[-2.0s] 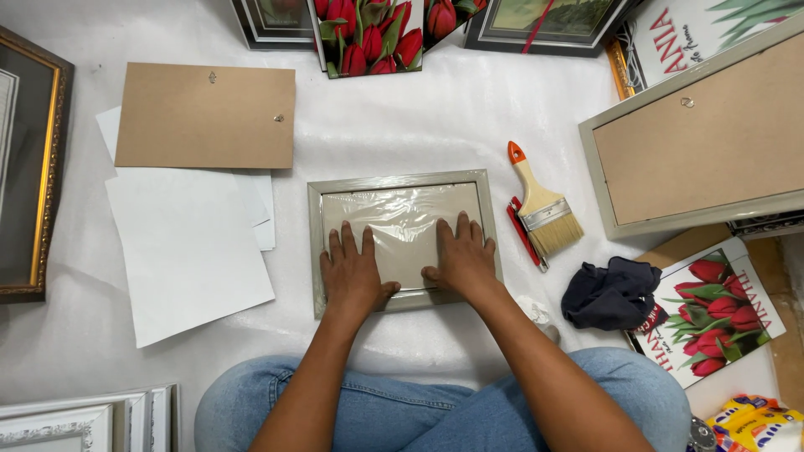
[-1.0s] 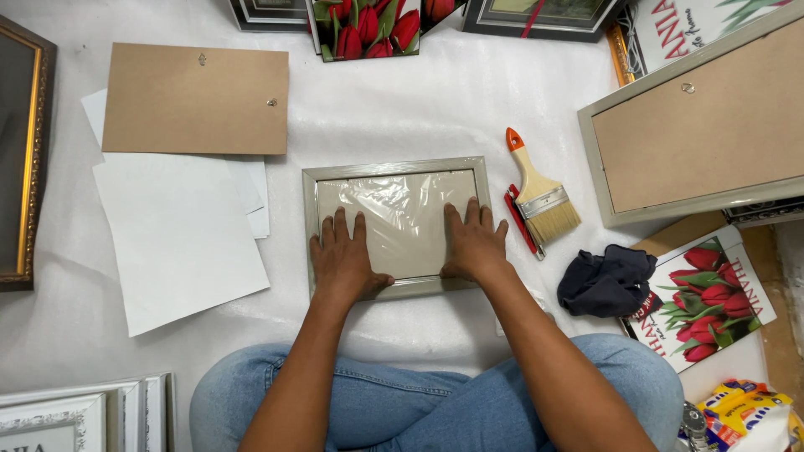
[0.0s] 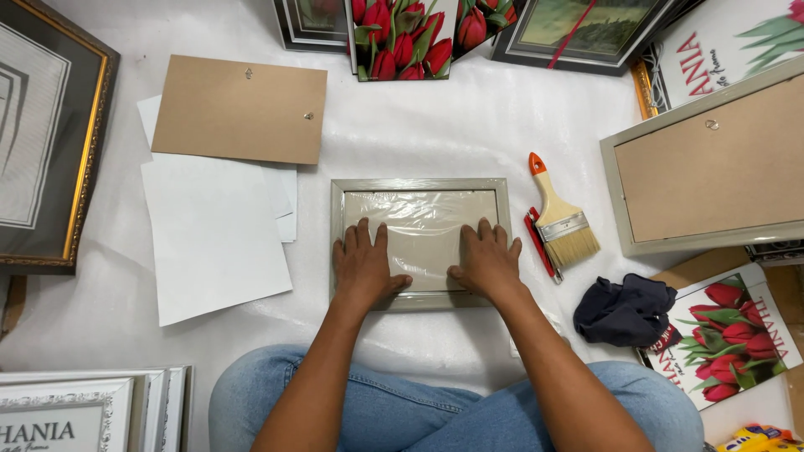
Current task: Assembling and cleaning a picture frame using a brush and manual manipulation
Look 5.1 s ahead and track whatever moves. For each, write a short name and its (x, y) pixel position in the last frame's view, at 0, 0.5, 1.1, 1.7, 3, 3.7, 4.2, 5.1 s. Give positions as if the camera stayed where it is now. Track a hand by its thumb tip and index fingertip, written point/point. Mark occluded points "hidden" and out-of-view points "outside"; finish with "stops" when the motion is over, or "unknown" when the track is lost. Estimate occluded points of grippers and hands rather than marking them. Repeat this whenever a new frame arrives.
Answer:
brown backing board with metal hangers: (240, 109) (240, 109) (240, 109) (240, 112) (378, 272) (446, 238) (425, 252) (431, 263)
left hand: (408, 280)/(381, 228) (406, 277)/(381, 226) (408, 265)/(378, 217) (268, 144)/(267, 153) (414, 306)/(405, 295) (344, 232)/(345, 227) (350, 258)/(340, 246) (355, 270)/(342, 264)
right hand: (456, 270)/(467, 229) (451, 272)/(463, 224) (444, 266)/(459, 222) (444, 243)/(466, 213) (456, 312)/(463, 284) (544, 232)/(560, 190) (486, 250)/(506, 239) (480, 254)/(500, 248)

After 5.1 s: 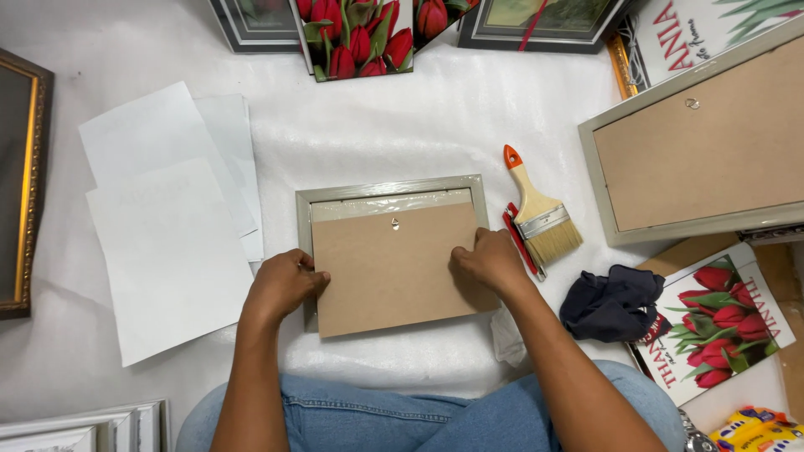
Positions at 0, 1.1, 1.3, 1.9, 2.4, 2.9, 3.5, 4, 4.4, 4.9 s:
brown backing board with metal hangers: (401, 269) (398, 260) stops
left hand: (324, 280)/(312, 273) (390, 314)/(406, 263) (392, 312)/(404, 260) (397, 303)/(399, 254) (328, 278)/(306, 265) (314, 298)/(308, 297) (330, 304)/(309, 287) (332, 306)/(307, 285) stops
right hand: (456, 252)/(478, 242) (474, 234)/(490, 214) (482, 234)/(493, 214) (487, 243)/(495, 231) (477, 264)/(482, 257) (465, 265)/(476, 258) stops

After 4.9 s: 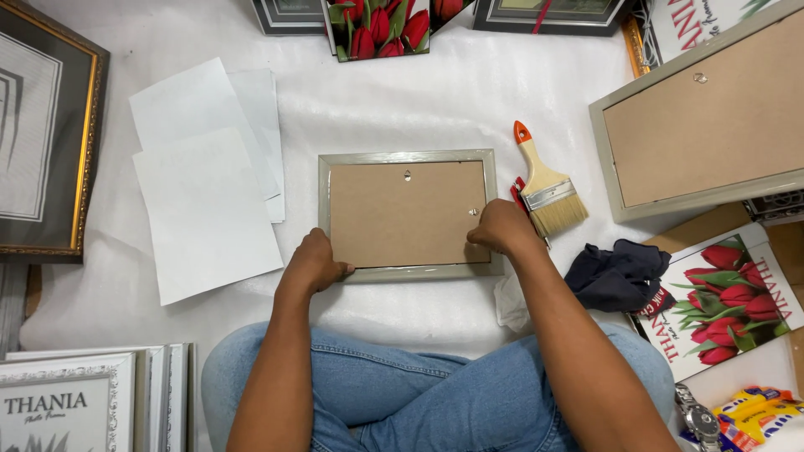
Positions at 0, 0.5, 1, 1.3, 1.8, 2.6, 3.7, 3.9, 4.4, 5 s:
brown backing board with metal hangers: (408, 215) (409, 215) (408, 217) (406, 216) (403, 213) (460, 109) (343, 130) (352, 137) (382, 170) (405, 211)
left hand: (350, 269)/(324, 250) (350, 268)/(324, 248) (352, 233)/(327, 251) (343, 216)/(327, 247) (339, 204)/(343, 205) (392, 241)/(388, 222) (251, 179)/(258, 176) (257, 179)/(265, 176) (288, 183)/(294, 178) (329, 218)/(324, 208)
right hand: (472, 237)/(483, 234) (473, 237)/(482, 234) (474, 239)/(482, 235) (471, 239)/(480, 235) (469, 226)/(485, 227) (549, 147)/(552, 142) (470, 223)/(517, 190) (476, 227)/(516, 192) (499, 151)/(504, 158) (470, 197)/(486, 169)

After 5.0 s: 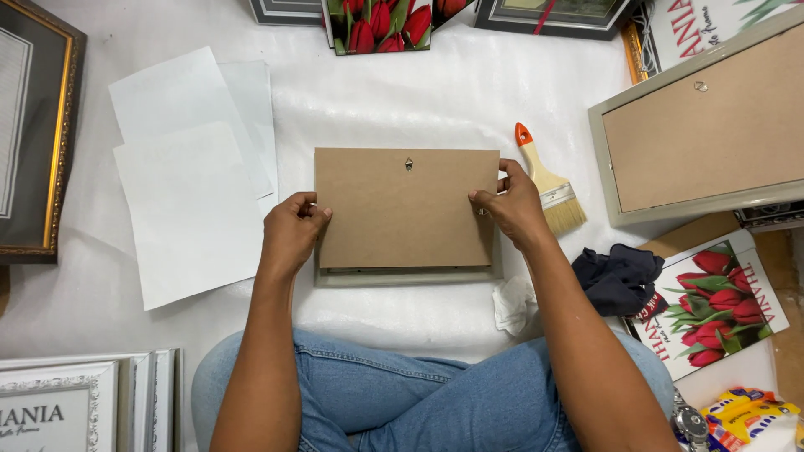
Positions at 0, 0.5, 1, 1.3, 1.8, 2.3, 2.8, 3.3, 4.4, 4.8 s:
left hand: (327, 215)/(322, 204) (330, 222)/(322, 209) (329, 223)/(324, 214) (332, 223)/(325, 214) (329, 219)/(321, 202) (334, 224)/(324, 203) (330, 233)/(325, 203) (334, 233)/(325, 205) (331, 221)/(309, 210) (335, 224)/(308, 213)
right hand: (473, 196)/(489, 168) (473, 198)/(486, 171) (473, 198)/(487, 170) (473, 197)/(487, 169) (467, 202)/(484, 175) (468, 209)/(487, 181) (469, 214)/(488, 184) (471, 215)/(486, 190) (476, 223)/(481, 193) (466, 224)/(488, 185)

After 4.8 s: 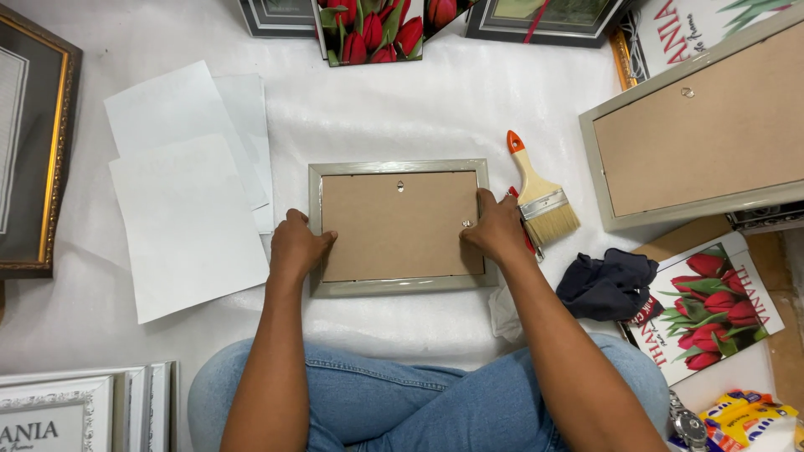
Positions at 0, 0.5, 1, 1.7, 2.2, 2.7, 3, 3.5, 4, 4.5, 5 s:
wooden paintbrush with orange tip: (538, 190) (538, 190) (538, 190) (538, 190) (533, 186) (527, 200) (495, 186) (337, 268) (387, 263) (502, 236) (504, 237)
left hand: (331, 235)/(304, 225) (325, 241)/(307, 235) (329, 252)/(314, 231) (332, 248)/(328, 253) (325, 239)/(308, 227) (325, 232)/(294, 211) (326, 233)/(288, 205) (324, 264)/(311, 256) stops
right hand: (460, 233)/(480, 194) (477, 229)/(490, 200) (492, 233)/(481, 222) (482, 225)/(475, 218) (507, 207)/(532, 181) (508, 219)/(543, 197) (492, 197)/(497, 184) (363, 279)/(357, 263) (397, 268)/(394, 255) (504, 233)/(518, 228) (503, 226)/(520, 228)

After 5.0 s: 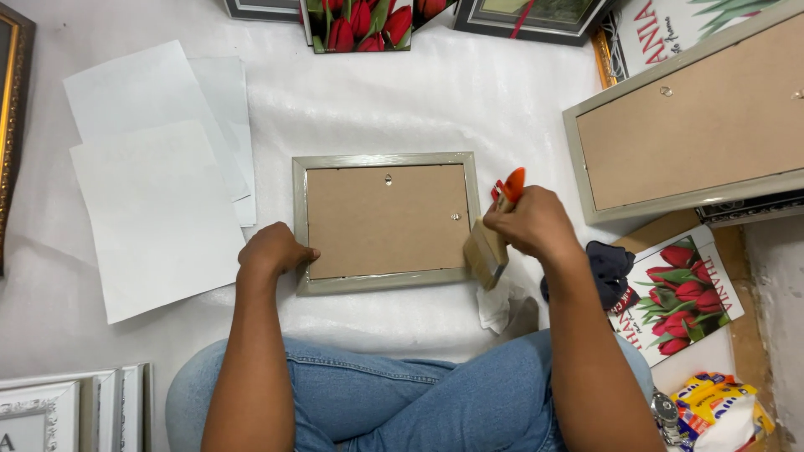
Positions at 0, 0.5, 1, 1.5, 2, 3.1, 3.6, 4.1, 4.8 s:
wooden paintbrush with orange tip: (494, 231) (484, 168) (495, 150) (324, 247) (304, 173) (463, 229) (332, 268) (504, 246) (327, 251)
left hand: (312, 258)/(289, 249) (313, 259)/(291, 251) (314, 258)/(292, 250) (298, 230)/(281, 226) (299, 234)/(283, 222) (295, 239)/(277, 215) (291, 229)/(282, 214) (293, 229)/(288, 217) (291, 223)/(282, 207)
right hand: (490, 220)/(505, 222) (490, 168)/(488, 159) (494, 154)/(495, 138) (325, 244)/(335, 233) (322, 185)/(313, 165) (471, 227)/(472, 216) (341, 268)/(344, 253) (508, 239)/(517, 235) (337, 241)/(341, 237)

